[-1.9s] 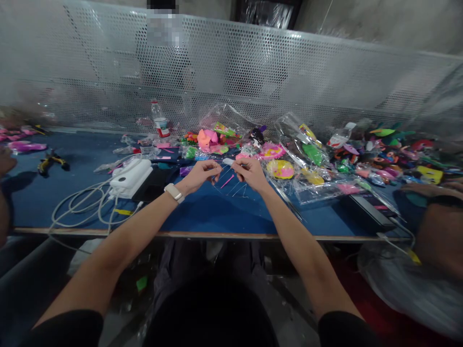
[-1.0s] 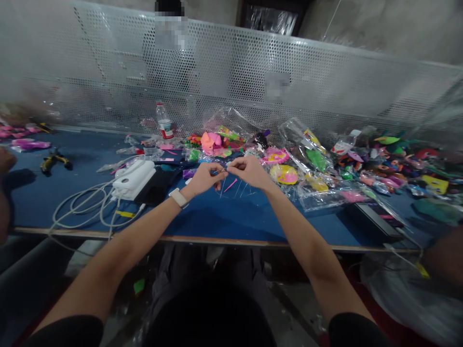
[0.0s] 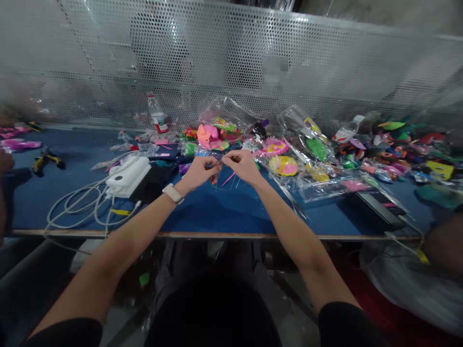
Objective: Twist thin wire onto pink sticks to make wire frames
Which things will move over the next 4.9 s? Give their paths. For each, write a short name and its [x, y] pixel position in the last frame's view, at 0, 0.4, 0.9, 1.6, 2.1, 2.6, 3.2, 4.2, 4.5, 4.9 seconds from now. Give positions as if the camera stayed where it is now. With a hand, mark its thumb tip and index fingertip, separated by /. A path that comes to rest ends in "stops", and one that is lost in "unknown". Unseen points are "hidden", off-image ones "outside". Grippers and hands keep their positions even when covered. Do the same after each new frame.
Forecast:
right hand: [221, 158]/[223, 165] [223, 159]/[221, 156] [224, 161]/[218, 160] [220, 161]/[221, 164] [221, 163]/[221, 163] [220, 164]/[222, 163] [220, 172]/[221, 160] [221, 160]/[225, 166] [222, 159]/[222, 155] [222, 158]/[220, 159]

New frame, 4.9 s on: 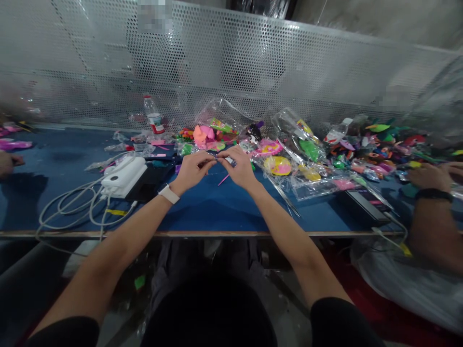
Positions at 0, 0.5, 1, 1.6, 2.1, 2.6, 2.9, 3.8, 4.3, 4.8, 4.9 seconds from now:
left hand: [217, 161]/[216, 164] [214, 164]/[215, 165] [217, 161]/[217, 164] [215, 162]/[215, 165] [216, 164]/[215, 166] [215, 162]/[211, 147] [208, 152]/[204, 153] [212, 162]/[212, 163] [210, 159]/[214, 156] [212, 159]/[215, 160] [214, 160]/[215, 161]
right hand: [218, 158]/[216, 159] [217, 163]/[216, 163] [220, 162]/[216, 159] [220, 159]/[217, 161] [216, 163]/[216, 163] [221, 156]/[222, 159] [230, 146]/[230, 149] [213, 165]/[213, 162] [212, 162]/[212, 164] [214, 163]/[211, 162] [216, 164]/[213, 163]

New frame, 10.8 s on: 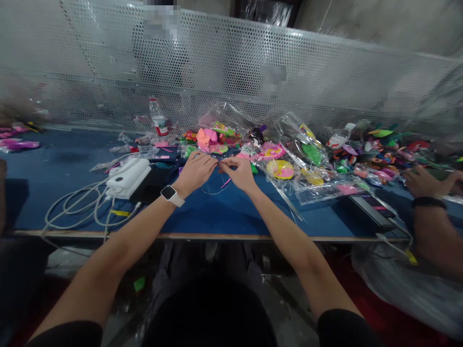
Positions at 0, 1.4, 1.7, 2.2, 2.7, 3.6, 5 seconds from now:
thin wire loop frame: [215, 179] [213, 180] [213, 180] [210, 173] [207, 168] [207, 165] [200, 163]
left hand: [216, 165]/[218, 166] [214, 167]/[215, 168] [214, 166]/[217, 165] [206, 156]/[209, 156] [200, 152]/[205, 154] [200, 150]/[205, 152] [189, 150]/[190, 150]
right hand: [217, 163]/[218, 166] [220, 174]/[216, 177] [219, 173]/[219, 175] [215, 175]/[217, 171] [212, 171]/[216, 161] [208, 174]/[212, 158] [214, 191]/[213, 189]

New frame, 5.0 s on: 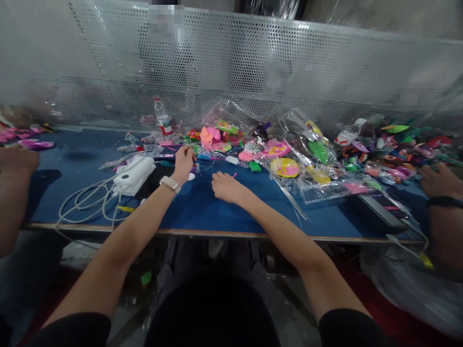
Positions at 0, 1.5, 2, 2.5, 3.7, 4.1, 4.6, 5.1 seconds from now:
thin wire loop frame: [203, 161] [218, 166] [220, 166] [220, 167] [223, 169] stops
left hand: [192, 148]/[193, 148] [205, 151]/[203, 149] [209, 151]/[207, 150] [212, 153]/[212, 150] [210, 157]/[211, 153] [211, 157]/[210, 154] [217, 161]/[213, 159] [220, 168]/[217, 160]
right hand: [217, 189]/[216, 187] [233, 154]/[233, 149] [229, 157]/[229, 148] [228, 161]/[230, 150] [231, 153]/[232, 158] [231, 152]/[231, 156] [226, 156]/[227, 160] [223, 161]/[223, 164]

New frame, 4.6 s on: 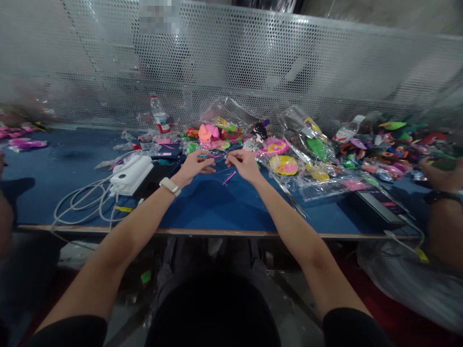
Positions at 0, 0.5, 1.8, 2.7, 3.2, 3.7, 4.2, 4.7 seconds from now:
left hand: [217, 160]/[212, 157] [219, 167]/[216, 158] [220, 165]/[217, 164] [218, 166]/[216, 163] [217, 165]/[215, 161] [215, 167]/[214, 162] [216, 167]/[212, 162] [219, 166]/[213, 168]

